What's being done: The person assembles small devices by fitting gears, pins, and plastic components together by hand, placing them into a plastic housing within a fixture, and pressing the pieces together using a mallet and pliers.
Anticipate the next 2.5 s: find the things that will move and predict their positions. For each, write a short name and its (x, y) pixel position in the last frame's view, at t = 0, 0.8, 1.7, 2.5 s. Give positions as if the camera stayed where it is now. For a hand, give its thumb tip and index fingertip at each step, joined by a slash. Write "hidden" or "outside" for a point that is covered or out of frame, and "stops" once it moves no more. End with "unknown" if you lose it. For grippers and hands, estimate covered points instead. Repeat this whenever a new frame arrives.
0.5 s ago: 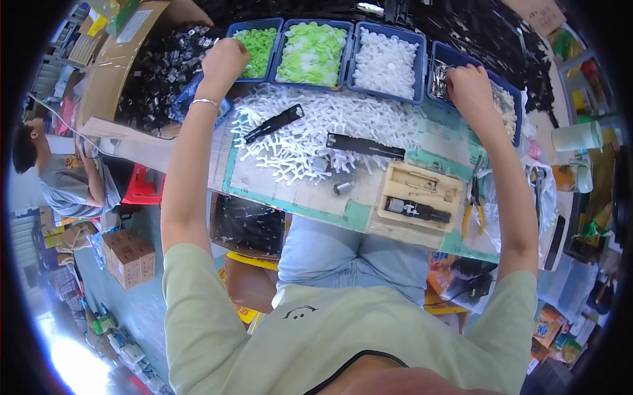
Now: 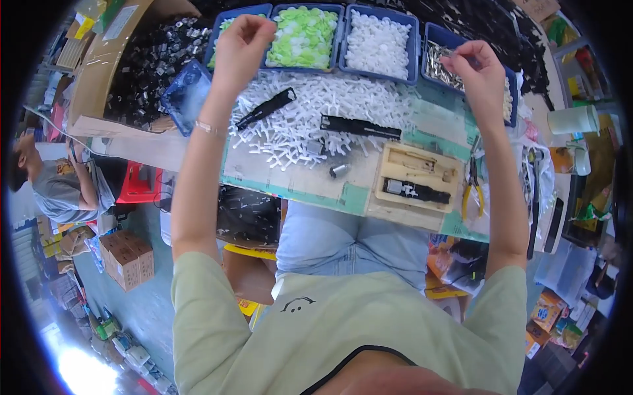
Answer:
small green plastic gear: hidden (412, 154) (415, 167) (419, 191)
thin metal pin: (447, 53) (423, 168) (426, 177) hidden
left hand: (271, 27)/(269, 26) (401, 156)/(410, 139) (405, 175)/(405, 147) (413, 198)/(417, 156)
right hand: (453, 56)/(456, 51) (427, 167)/(447, 180) (427, 184)/(445, 196) (431, 197)/(433, 190)

